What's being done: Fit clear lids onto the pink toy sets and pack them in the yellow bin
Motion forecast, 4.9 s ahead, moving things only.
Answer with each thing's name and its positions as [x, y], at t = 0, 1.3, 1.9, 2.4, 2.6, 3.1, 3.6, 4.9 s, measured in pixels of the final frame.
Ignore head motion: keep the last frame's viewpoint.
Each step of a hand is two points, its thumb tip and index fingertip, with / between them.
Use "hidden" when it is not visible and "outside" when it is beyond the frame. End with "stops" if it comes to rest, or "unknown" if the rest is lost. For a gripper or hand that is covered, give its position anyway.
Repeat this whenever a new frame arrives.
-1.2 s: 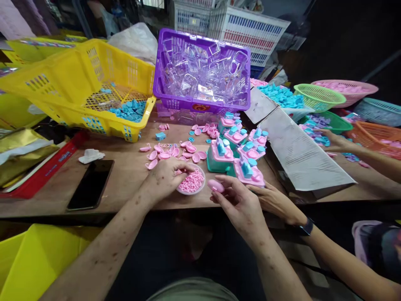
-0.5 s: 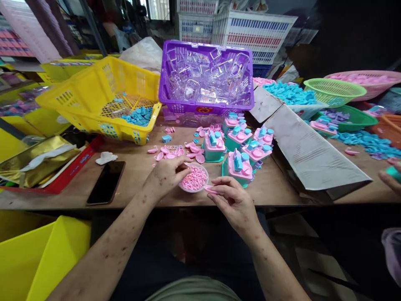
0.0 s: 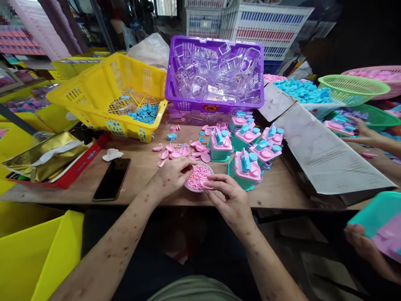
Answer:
pink oval toy dish: [209, 186] [210, 181] [210, 179] [207, 187] [205, 190] [201, 200] [200, 208] [217, 250]
left hand: [190, 171]/[198, 169] [192, 166]/[200, 167] [197, 170]/[201, 172] [199, 168]/[203, 169] [199, 170]/[206, 169] [193, 193]/[205, 188] [191, 199]/[198, 198] [203, 237]/[211, 242]
right hand: [207, 188]/[203, 185] [208, 186]/[204, 183] [210, 185]/[204, 182] [211, 185]/[204, 183] [210, 185]/[204, 183] [205, 208]/[200, 204] [203, 219]/[198, 215] [219, 271]/[216, 270]

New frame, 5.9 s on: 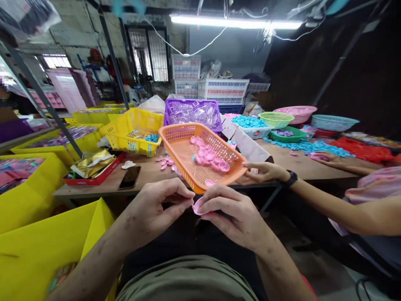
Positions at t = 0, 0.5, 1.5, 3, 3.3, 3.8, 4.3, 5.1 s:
pink oval toy dish: [199, 206] [206, 207] [199, 213] [186, 214] [185, 224] hidden hidden hidden
orange plastic basket: [202, 156] [202, 156] [202, 156] [202, 156] [176, 194] [169, 194] [167, 187] [175, 183]
handful of pink oval dishes: hidden hidden hidden [164, 156] [164, 156] [170, 160] [170, 160] [181, 209]
left hand: [191, 202]/[193, 203] [200, 200]/[200, 201] [193, 199]/[196, 196] [181, 207]/[181, 208] [167, 166]/[166, 169] [172, 164]/[169, 158] [171, 164]/[171, 162] [175, 182]/[172, 180]
right hand: [202, 215]/[197, 215] [208, 207]/[204, 206] [197, 206]/[195, 203] [203, 200]/[206, 182] [210, 201]/[210, 197] [202, 201]/[201, 195] [201, 200]/[199, 197] [201, 198]/[198, 197]

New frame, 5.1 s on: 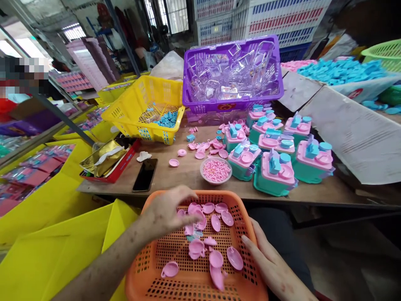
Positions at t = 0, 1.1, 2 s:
orange plastic basket: [197, 249] [197, 243] [200, 240]
handful of pink oval dishes: [199, 150] [210, 146] [185, 148]
left hand: [198, 209]/[194, 197] [213, 147]/[209, 136] [194, 136]/[190, 144]

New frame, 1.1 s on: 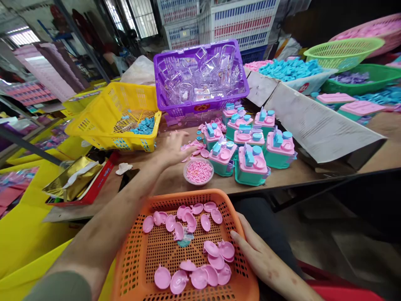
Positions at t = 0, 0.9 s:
handful of pink oval dishes: [190, 148] [163, 155]
left hand: [193, 150]/[188, 139] [169, 142]/[167, 150]

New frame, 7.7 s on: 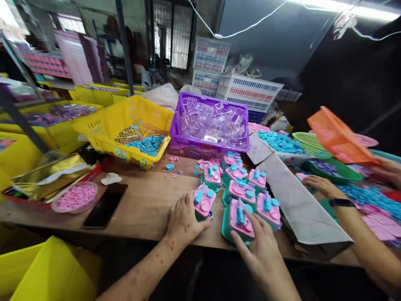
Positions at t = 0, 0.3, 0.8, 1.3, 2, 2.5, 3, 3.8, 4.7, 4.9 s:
pink and teal toy set: [203, 203] [179, 214] [179, 211] [178, 209] [177, 210] [175, 209] stops
pink and teal toy set: [239, 222] [208, 215] [205, 208] [205, 208] [205, 208] [205, 208] [205, 208] [205, 208] hidden hidden
clear plastic lid: hidden hidden hidden hidden [182, 179] [187, 201] [177, 201] [168, 201] [161, 202] [164, 199]
left hand: [204, 217]/[193, 193] [177, 235]/[171, 192] [176, 241]/[175, 193] [178, 238]/[177, 192] [178, 235]/[176, 190] [179, 234]/[176, 191] [179, 234]/[174, 191] [178, 232]/[174, 191] [178, 232]/[175, 193] [178, 232]/[175, 194]
right hand: [239, 225]/[246, 207] [216, 218]/[215, 201] [190, 141]/[192, 141] [188, 161]/[190, 157] [186, 169]/[177, 166] [187, 217]/[183, 191] [177, 215]/[166, 181] [173, 213]/[151, 190] [159, 209]/[155, 183] [164, 204]/[157, 183]

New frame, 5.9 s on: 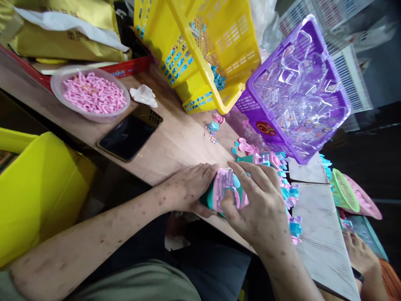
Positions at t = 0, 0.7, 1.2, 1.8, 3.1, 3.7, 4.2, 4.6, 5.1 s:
clear plastic lid: [231, 187] [233, 189] [230, 192] [230, 189] [227, 192] [231, 190] [233, 193] [235, 193] [243, 193]
right hand: [229, 189]/[226, 164] [229, 191]/[228, 165] [223, 193]/[220, 173] [224, 193]/[219, 185] [223, 196]/[218, 174] [225, 193]/[227, 173] [225, 196]/[229, 175] [231, 194]/[231, 171] [238, 189]/[242, 168]

